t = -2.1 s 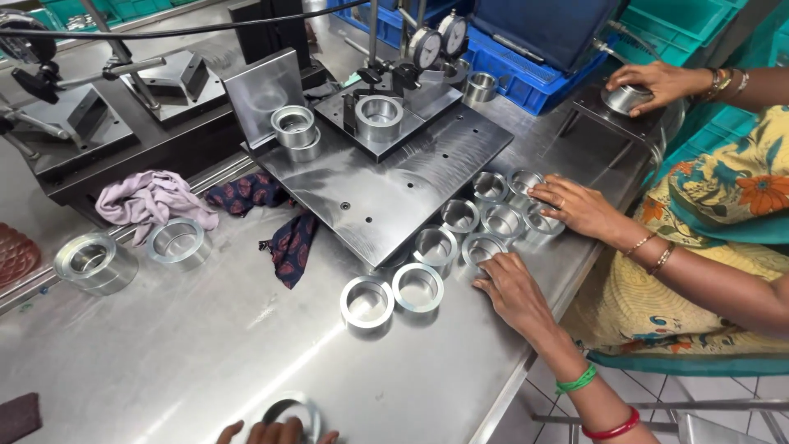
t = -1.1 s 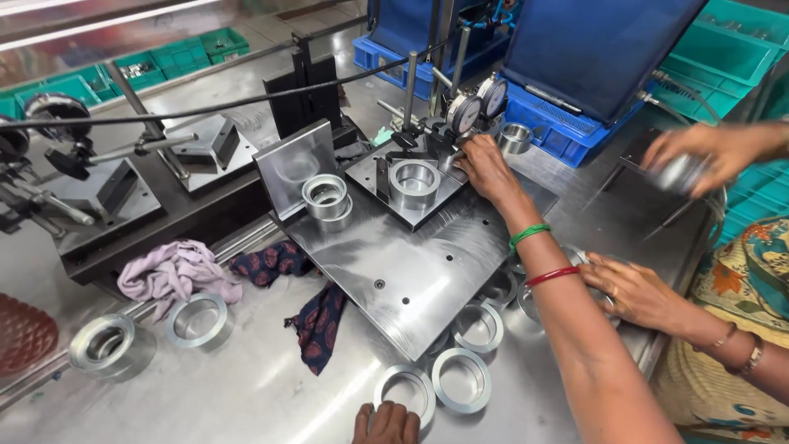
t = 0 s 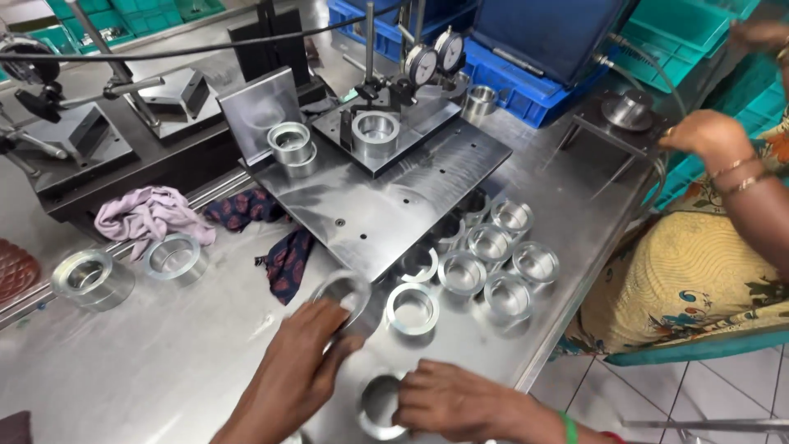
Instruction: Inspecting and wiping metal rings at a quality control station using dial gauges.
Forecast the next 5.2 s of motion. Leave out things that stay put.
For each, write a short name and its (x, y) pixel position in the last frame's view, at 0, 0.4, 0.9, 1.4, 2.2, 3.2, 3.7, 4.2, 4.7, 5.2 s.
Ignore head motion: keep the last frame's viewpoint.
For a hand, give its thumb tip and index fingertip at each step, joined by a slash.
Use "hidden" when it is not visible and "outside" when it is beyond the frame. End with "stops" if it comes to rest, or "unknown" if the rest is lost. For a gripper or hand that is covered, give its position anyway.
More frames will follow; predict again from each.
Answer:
machined steel ring: (385, 406) (369, 389) (369, 389) (369, 389) (369, 389) (347, 417) (214, 432) outside stops
machined steel ring: (343, 301) (411, 210) (412, 195) (427, 111) (432, 127) outside outside outside hidden hidden
machined steel ring: (412, 311) (412, 311) (412, 311) (412, 311) (412, 311) (412, 311) (412, 311) (412, 311) (408, 316) (421, 337)
machined steel ring: (507, 298) (507, 298) (507, 298) (507, 298) (507, 298) (507, 298) (507, 298) (490, 300) (475, 217) (422, 116)
left hand: (358, 338)/(347, 320) (402, 241)/(414, 225) (411, 233)/(395, 201) (409, 223)/(392, 202) (407, 227)/(394, 217) outside/(356, 428) outside (320, 439)/(316, 402) (430, 364)/(420, 328) (433, 365)/(423, 355)
right hand: (422, 438)/(407, 421) (431, 242)/(429, 213) (423, 227)/(427, 207) (425, 133)/(427, 116) (420, 159)/(431, 133) outside outside (475, 333)/(485, 313) (461, 239)/(477, 223) (421, 134)/(424, 120)

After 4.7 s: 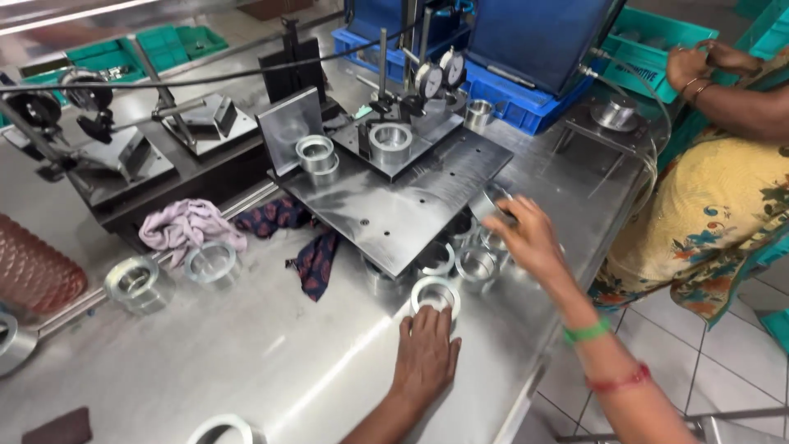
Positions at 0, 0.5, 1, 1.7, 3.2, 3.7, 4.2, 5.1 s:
machined steel ring: (435, 300) (446, 323) (452, 320) (377, 324) (422, 115) (443, 113) (430, 321) (378, 400)
machined steel ring: (493, 205) (437, 116) (429, 120) (472, 271) hidden (377, 363) (278, 394) (170, 388)
left hand: (460, 342)/(448, 309) (459, 348)/(450, 340) (462, 345)/(455, 344) (384, 341)/(376, 324) unknown
right hand: (483, 224)/(496, 208) (438, 132)/(439, 118) (429, 128)/(433, 115) (465, 278)/(461, 265) (435, 122)/(435, 110) (441, 140)/(445, 119) (450, 343)/(447, 325) (469, 306)/(470, 288)

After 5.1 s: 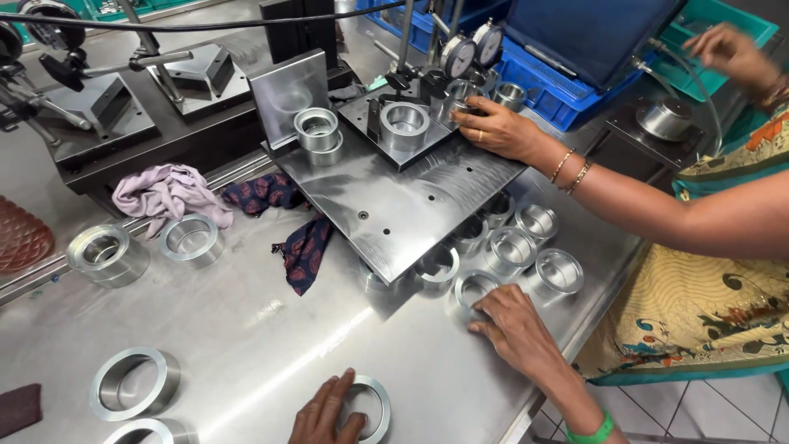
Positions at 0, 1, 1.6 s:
machined steel ring: (361, 409) (249, 389) (240, 382)
machined steel ring: (477, 292) (436, 370) (412, 367)
left hand: (361, 418)/(358, 415) (269, 427)/(253, 402) (265, 414)/(247, 392)
right hand: (472, 329)/(476, 309) (436, 417)/(435, 394) (404, 413)/(406, 387)

